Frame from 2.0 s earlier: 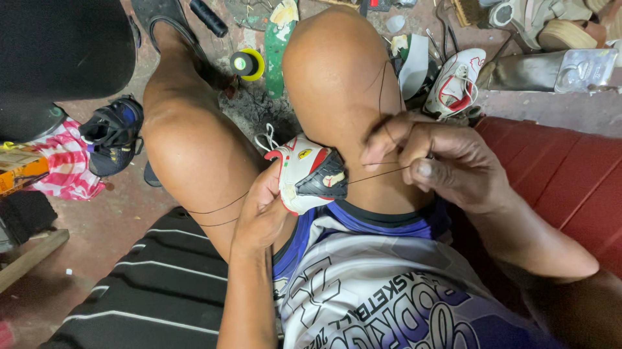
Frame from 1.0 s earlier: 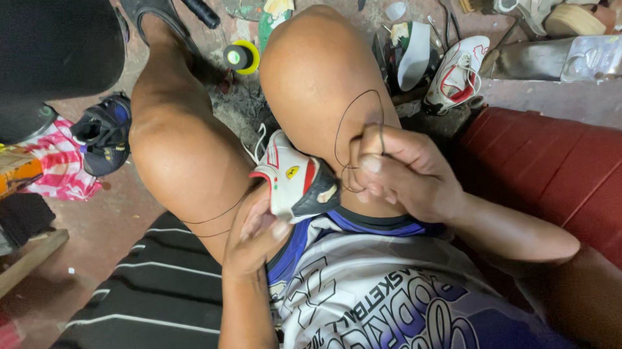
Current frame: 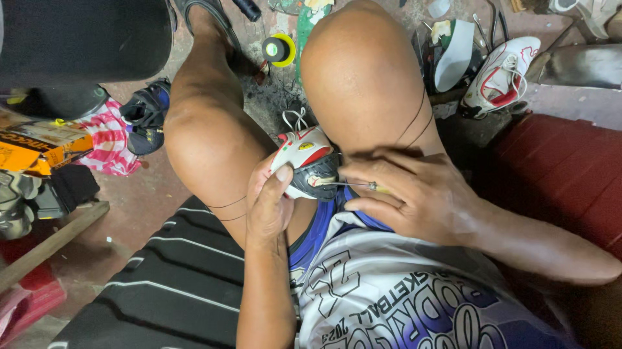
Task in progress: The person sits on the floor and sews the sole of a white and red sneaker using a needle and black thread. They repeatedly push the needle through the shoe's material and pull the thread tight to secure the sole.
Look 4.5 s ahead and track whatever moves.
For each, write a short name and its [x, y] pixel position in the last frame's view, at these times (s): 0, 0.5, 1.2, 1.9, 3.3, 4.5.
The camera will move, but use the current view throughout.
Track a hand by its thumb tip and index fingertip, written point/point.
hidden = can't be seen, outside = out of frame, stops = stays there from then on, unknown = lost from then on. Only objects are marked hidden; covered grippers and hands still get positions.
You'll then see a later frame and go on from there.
white and red sneaker with yellow badge: [308, 161] [310, 161] [310, 156] [302, 156] [313, 172] [319, 169]
wooden-handled stitching awl: [371, 186] [360, 185] [346, 184] hidden hidden hidden
black sewing thread: [413, 131] [383, 146] [397, 132] [397, 132] [205, 201] [235, 191]
left hand: [286, 172]/[309, 144] [292, 174]/[313, 144] [302, 173]/[320, 146] [315, 175]/[320, 156] [242, 217]/[248, 203] [322, 185]/[327, 184]
right hand: [356, 204]/[352, 179] [461, 128]/[448, 120] [379, 194]/[351, 178] [365, 213]/[352, 188] [385, 183]/[392, 181] [401, 192]/[384, 178]

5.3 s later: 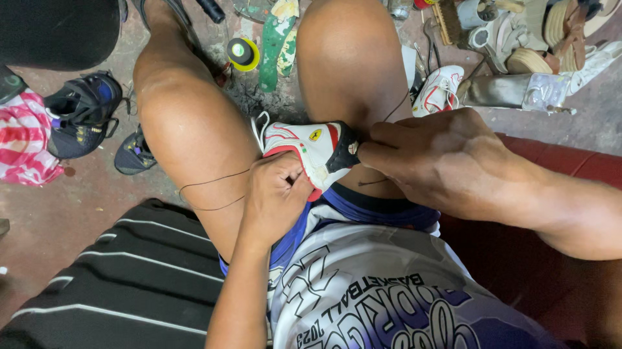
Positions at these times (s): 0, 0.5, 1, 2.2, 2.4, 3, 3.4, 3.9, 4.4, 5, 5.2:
white and red sneaker with yellow badge: [313, 151] [312, 148] [308, 150] [304, 156] [310, 139] [312, 141] [300, 141] [300, 142] [298, 142] [304, 154] [299, 153]
wooden-handled stitching awl: hidden hidden hidden hidden [408, 145] [380, 162] [402, 175] [392, 184] [389, 181] [386, 176] [330, 167]
black sewing thread: [209, 181] [210, 180] [208, 183] [368, 152] [372, 151] [359, 169] [389, 104] [390, 108] [374, 119] [382, 111] [382, 111]
left hand: [311, 169]/[310, 175] [318, 167]/[326, 162] [311, 174]/[303, 178] [268, 182]/[268, 167] [353, 201]/[337, 174] [304, 184]/[291, 148] [355, 194]/[341, 131] [355, 200]/[332, 135] [363, 203]/[307, 125] [264, 199]/[256, 164] [254, 196]/[245, 144]
right hand: [390, 166]/[384, 160] [377, 167]/[381, 161] [383, 169]/[379, 160] [409, 154]/[448, 132] [384, 169]/[416, 134] [350, 183]/[355, 159] [374, 196]/[376, 183] [365, 205]/[363, 187] [501, 10]/[503, 16] [366, 200]/[333, 151] [326, 198]/[311, 140]

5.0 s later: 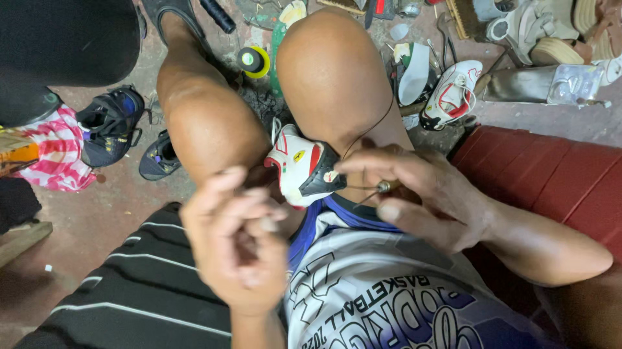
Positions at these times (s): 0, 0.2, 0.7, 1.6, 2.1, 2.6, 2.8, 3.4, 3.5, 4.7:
white and red sneaker with yellow badge: [303, 167] [298, 166] [331, 162] [333, 156] [325, 155] [320, 160] [312, 161] [312, 160] [308, 159] [308, 150]
wooden-handled stitching awl: [384, 187] [331, 177] [428, 141] [415, 146] [390, 157] [414, 162] [377, 161] [400, 154] [372, 167] [338, 172]
black sewing thread: [369, 131] [369, 131] [309, 158] [231, 193] [224, 182] [373, 147] [399, 113] [389, 96] [386, 101] [388, 133]
left hand: [266, 212]/[255, 181] [258, 207]/[246, 160] [290, 186]/[274, 169] [173, 194]/[166, 206] [329, 179]/[330, 168] [325, 173]/[330, 154] [315, 170]/[315, 151] [314, 174]/[320, 158] [317, 179]/[319, 165] [292, 170]/[305, 142]
right hand: [365, 211]/[332, 163] [328, 207]/[311, 151] [388, 180]/[376, 121] [370, 181]/[364, 124] [356, 185]/[345, 139] [386, 194]/[376, 103] [353, 185]/[359, 144] [376, 170]/[386, 177] [346, 180]/[357, 182] [370, 178]/[350, 163]

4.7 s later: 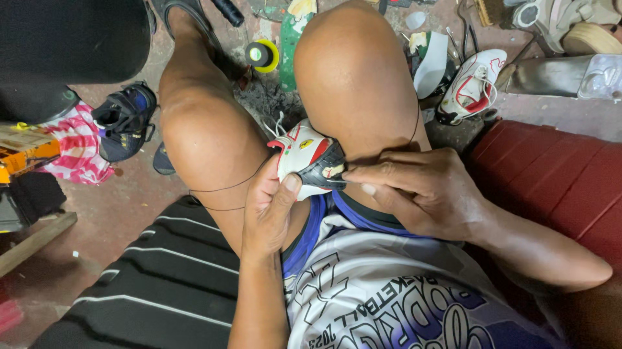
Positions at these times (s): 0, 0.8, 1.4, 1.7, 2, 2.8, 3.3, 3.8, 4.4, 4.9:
white and red sneaker with yellow badge: [309, 158] [305, 156] [301, 155] [294, 152] [294, 149] [300, 170] [316, 169] stops
wooden-handled stitching awl: [340, 180] hidden hidden hidden hidden [404, 175] [380, 175] hidden hidden hidden
black sewing thread: [414, 131] [414, 131] [414, 131] [414, 131] [414, 131] [208, 221] [211, 220] [227, 212] [229, 203] [232, 207]
left hand: [293, 178]/[307, 147] [313, 184]/[313, 173] [315, 179]/[310, 181] [307, 175]/[308, 170] [310, 173]/[309, 167] [305, 213]/[306, 197] [297, 215]/[305, 214] [321, 187]/[316, 190] [329, 188]/[323, 187] [334, 195]/[323, 199]
right hand: [374, 187]/[352, 171] [378, 219]/[343, 188] [363, 201]/[350, 186] [355, 202]/[348, 189] [340, 194]/[339, 183] [393, 182]/[391, 164] [384, 184]/[394, 172] [386, 194]/[384, 187] [377, 203]/[390, 188] [384, 198]/[410, 183]

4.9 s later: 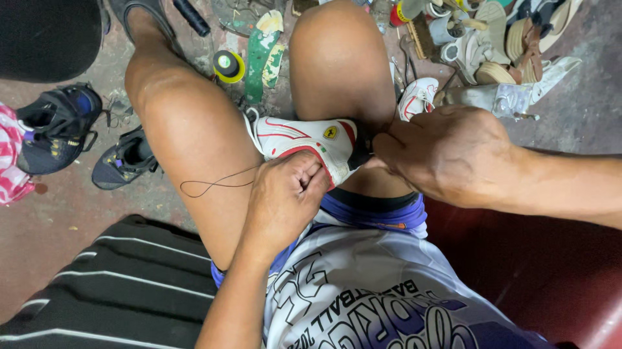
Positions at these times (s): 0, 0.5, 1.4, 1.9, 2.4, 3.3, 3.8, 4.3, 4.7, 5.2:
white and red sneaker with yellow badge: [311, 143] [312, 150] [329, 122] [329, 122] [329, 122] [329, 122] [329, 122] [329, 122] [314, 138] [313, 141]
wooden-handled stitching awl: hidden [419, 126] [393, 142] [379, 150] [380, 143] [376, 138] [372, 148] [368, 163] [407, 177] hidden
black sewing thread: [216, 183] [381, 141] [365, 150] [344, 165] [345, 161] [351, 157] [336, 171] [326, 177] [342, 191] [359, 124]
left hand: [325, 171]/[313, 176] [300, 175]/[306, 170] [344, 173]/[337, 166] [339, 176]/[329, 168] [347, 177]/[340, 155] [352, 165]/[346, 149] [327, 163]/[322, 164] [283, 172]/[270, 152] [356, 196]/[322, 125] [369, 202]/[300, 126]
right hand: [376, 169]/[400, 154] [423, 134]/[458, 108] [369, 193]/[378, 159] [350, 168]/[347, 156] [356, 166]/[357, 158] [356, 165]/[360, 162] [352, 184]/[358, 151] [337, 185]/[353, 165] [372, 199]/[374, 183] [474, 69]/[465, 61]

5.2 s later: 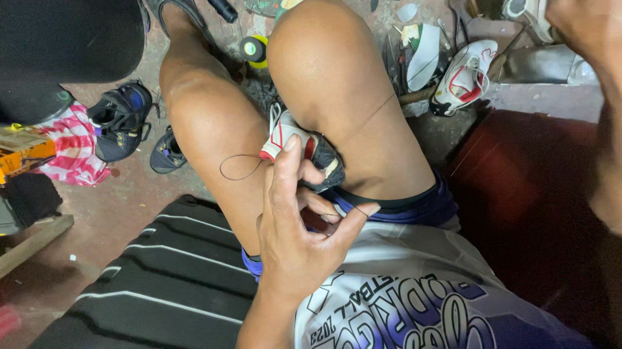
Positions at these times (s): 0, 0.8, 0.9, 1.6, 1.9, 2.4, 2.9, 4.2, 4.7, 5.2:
white and red sneaker with yellow badge: [301, 153] [304, 162] [302, 161] [339, 144] [332, 143] [334, 142] [325, 145] [309, 151] [310, 156] [311, 151]
wooden-handled stitching awl: hidden hidden hidden [426, 135] [419, 136] [421, 131] [390, 147] [387, 149] [382, 153] [378, 156]
black sewing thread: [367, 121] [371, 105] [371, 105] [303, 147] [284, 159] [246, 167] [407, 88] [383, 81] [372, 90] [384, 112]
left hand: [371, 208]/[288, 140] [247, 201]/[226, 165] [245, 201]/[226, 155] [349, 167]/[351, 161] [278, 180]/[256, 210] [217, 185]/[221, 180] [326, 166]/[332, 155] [313, 174]/[328, 144] [303, 188]/[317, 160] [299, 173]/[313, 143]
right hand: [516, 41]/[505, 31] [340, 205]/[321, 144] [333, 194]/[314, 139] [380, 179]/[372, 120] [369, 171]/[362, 116] [376, 167]/[371, 109] [351, 178]/[337, 118] [356, 166]/[365, 174] [351, 152]/[355, 163] [394, 156]/[378, 145]

